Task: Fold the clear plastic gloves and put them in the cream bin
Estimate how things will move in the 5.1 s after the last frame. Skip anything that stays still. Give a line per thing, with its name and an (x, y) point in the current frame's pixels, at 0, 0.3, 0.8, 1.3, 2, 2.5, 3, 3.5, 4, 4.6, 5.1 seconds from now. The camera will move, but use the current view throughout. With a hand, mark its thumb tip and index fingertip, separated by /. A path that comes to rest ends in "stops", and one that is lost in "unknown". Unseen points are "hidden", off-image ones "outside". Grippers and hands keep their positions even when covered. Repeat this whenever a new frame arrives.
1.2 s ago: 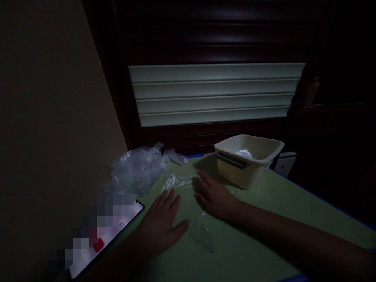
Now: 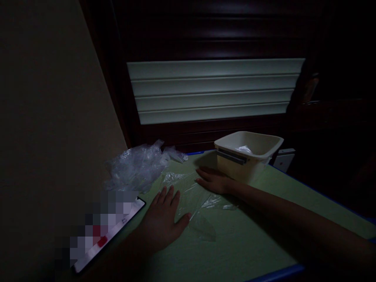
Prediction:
clear plastic glove: (194, 201) (194, 200) (196, 199) (196, 198) (199, 197) (201, 198) (201, 202) (202, 202) (202, 198) stops
left hand: (189, 215)/(180, 193) (189, 214)/(179, 193) (191, 215)/(179, 193) (187, 209)/(179, 193) (188, 217)/(182, 194) (187, 222)/(186, 197) (181, 208)/(184, 190) (180, 219)/(193, 214) (190, 224)/(192, 230) (194, 217)/(188, 230) (190, 215)/(183, 225)
right hand: (196, 180)/(196, 171) (195, 181)/(195, 166) (219, 198)/(216, 182) (219, 264)/(198, 219) (210, 253)/(199, 248) (222, 245)/(203, 239) (211, 236)/(208, 243) (213, 245)/(211, 252) (210, 220)/(210, 223) (205, 218)/(200, 209) (207, 203)/(204, 195)

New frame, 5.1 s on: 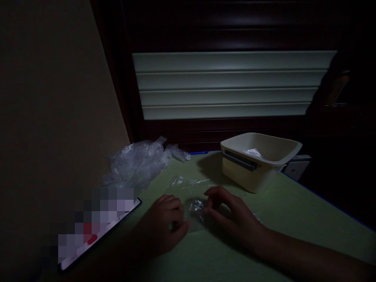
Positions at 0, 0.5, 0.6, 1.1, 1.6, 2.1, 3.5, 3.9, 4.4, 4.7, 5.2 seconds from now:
clear plastic glove: (200, 202) (201, 202) (201, 202) (200, 203) (202, 210) (205, 208) (204, 210) (205, 210) (205, 213) (205, 214) (208, 206)
left hand: (186, 221)/(178, 231) (183, 210)/(180, 216) (182, 209)/(181, 217) (195, 245)/(192, 245) (194, 239)/(194, 241) (188, 226)/(189, 225) (186, 227)/(188, 233) (192, 232)/(191, 235) (192, 230)/(192, 230) (193, 231)/(196, 235) (194, 227)/(193, 230)
right hand: (207, 210)/(204, 201) (210, 234)/(194, 235) (212, 234)/(194, 233) (213, 236)/(194, 234) (221, 217)/(198, 208) (219, 206)/(216, 209) (235, 250)/(208, 240) (208, 235)/(210, 242) (211, 223)/(204, 188) (216, 219)/(201, 196) (205, 242)/(194, 231)

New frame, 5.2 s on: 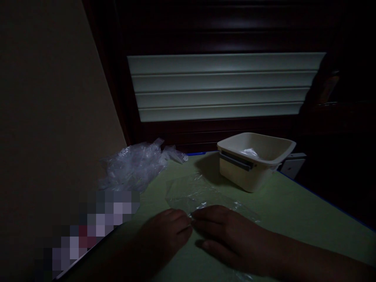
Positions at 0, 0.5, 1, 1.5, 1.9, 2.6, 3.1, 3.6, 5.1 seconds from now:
clear plastic glove: (206, 207) (205, 217) (204, 220) (205, 218) (206, 218) (205, 219) (206, 225) (208, 225) (210, 227)
left hand: (192, 229)/(192, 232) (190, 232)/(190, 234) (191, 231)/(192, 232) (186, 234)/(196, 235) (192, 237)/(191, 242) (193, 237)/(190, 244) (196, 243)/(193, 243) (195, 246)/(204, 231) (197, 244)/(196, 242)
right hand: (203, 244)/(192, 233) (213, 213)/(213, 222) (213, 228)/(210, 234) (219, 270)/(215, 279) (216, 267)/(215, 278) (210, 237)/(208, 240) (211, 223)/(205, 200) (209, 222)/(199, 199) (212, 242)/(202, 202)

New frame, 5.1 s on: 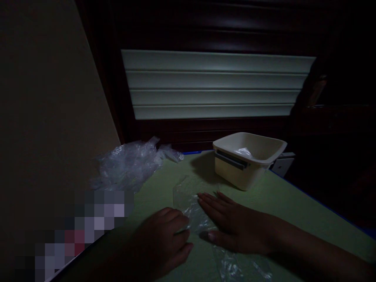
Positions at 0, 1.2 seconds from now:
right hand: (206, 240)/(197, 201) (211, 253)/(210, 262)

